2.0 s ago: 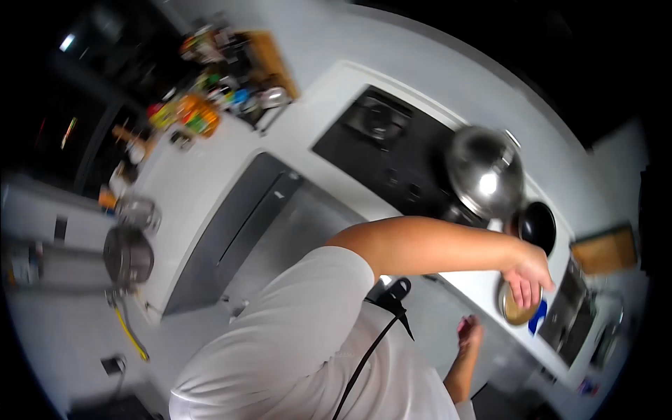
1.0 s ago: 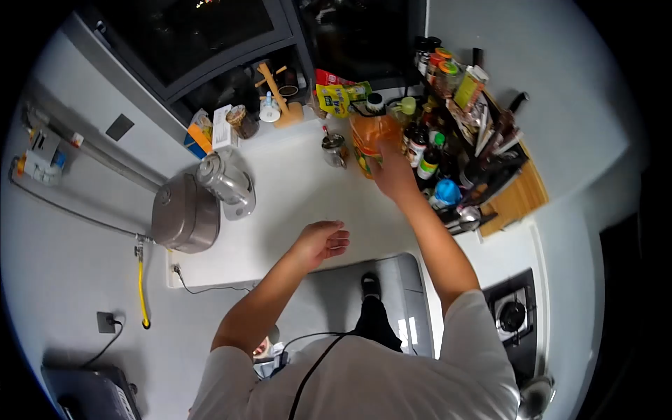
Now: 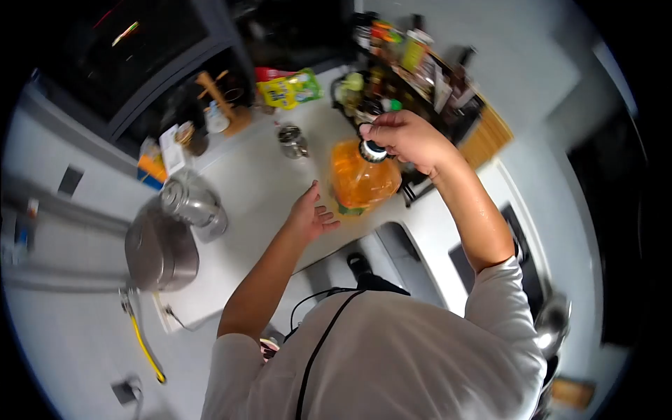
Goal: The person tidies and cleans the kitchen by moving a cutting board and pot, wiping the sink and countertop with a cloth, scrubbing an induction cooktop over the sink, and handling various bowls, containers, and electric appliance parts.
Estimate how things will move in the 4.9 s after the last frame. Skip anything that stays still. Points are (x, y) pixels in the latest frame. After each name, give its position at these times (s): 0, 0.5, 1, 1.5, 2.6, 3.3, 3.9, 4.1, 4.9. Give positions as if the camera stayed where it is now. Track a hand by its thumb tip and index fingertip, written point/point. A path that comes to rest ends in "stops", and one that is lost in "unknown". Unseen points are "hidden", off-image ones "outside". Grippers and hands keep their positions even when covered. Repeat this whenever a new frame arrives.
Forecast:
large cooking oil bottle: (364, 176) (418, 332) (451, 412) outside (549, 404) stops
left hand: (319, 184)/(329, 197) (421, 331)/(419, 332) outside outside (552, 410)/(552, 406) outside (459, 379)/(454, 371) (405, 339)/(406, 335) (266, 229)/(273, 233)
right hand: (361, 132)/(366, 139) (451, 382)/(450, 374) outside outside (567, 414)/(563, 417) (553, 417)/(558, 412) (508, 386)/(513, 373) (477, 337)/(480, 321) (310, 165)/(315, 159)

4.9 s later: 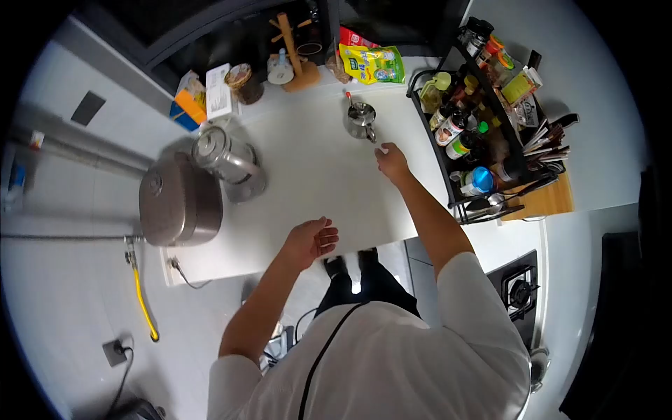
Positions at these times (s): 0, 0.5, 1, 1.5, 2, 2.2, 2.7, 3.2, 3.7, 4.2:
small steel oil pot with red-tipped spout: (360, 120) (358, 118) (398, 181) (468, 322) (453, 409) outside (467, 416) (468, 416) hidden hidden
left hand: (324, 219)/(330, 225) (330, 194)/(337, 201) (362, 206)/(365, 214) (442, 286)/(436, 288) (485, 364)/(476, 362) (496, 377)/(488, 376) (497, 377)/(490, 372) (470, 335)/(462, 330) (327, 226)/(327, 232) (249, 152)/(248, 159)
right hand: (376, 152)/(381, 147) (366, 133)/(365, 142) (409, 208)/(405, 212) (457, 346)/(446, 347) (440, 419)/(433, 418) outside outside (446, 414)/(439, 413) (428, 326)/(428, 323) (372, 225)/(373, 218)

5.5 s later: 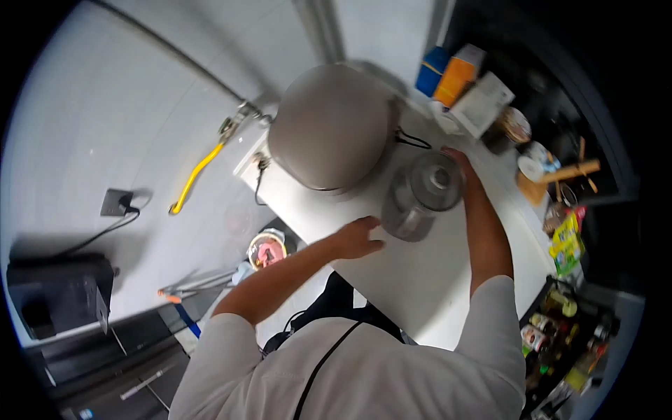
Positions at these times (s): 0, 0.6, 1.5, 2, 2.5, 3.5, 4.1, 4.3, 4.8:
glass electric kettle: (425, 189) (425, 189) (425, 189) (425, 189) (433, 182) (480, 334) outside outside outside
white kettle base with cord: (406, 218) (406, 218) (406, 218) (411, 219) (413, 211) (412, 188) (421, 331) (379, 378) (295, 415)
left hand: (375, 242)/(371, 226) (265, 136)/(268, 141) (339, 117)/(328, 84) (422, 109)/(414, 121) (386, 196)/(385, 201) (417, 222)/(407, 213) (404, 382)/(411, 371) (350, 419)/(357, 413) outside
right hand: (444, 148)/(439, 151) (427, 134)/(428, 141) (456, 106)/(446, 101) (476, 178)/(476, 175) (405, 211)/(410, 208) (441, 359)/(446, 355) outside outside outside

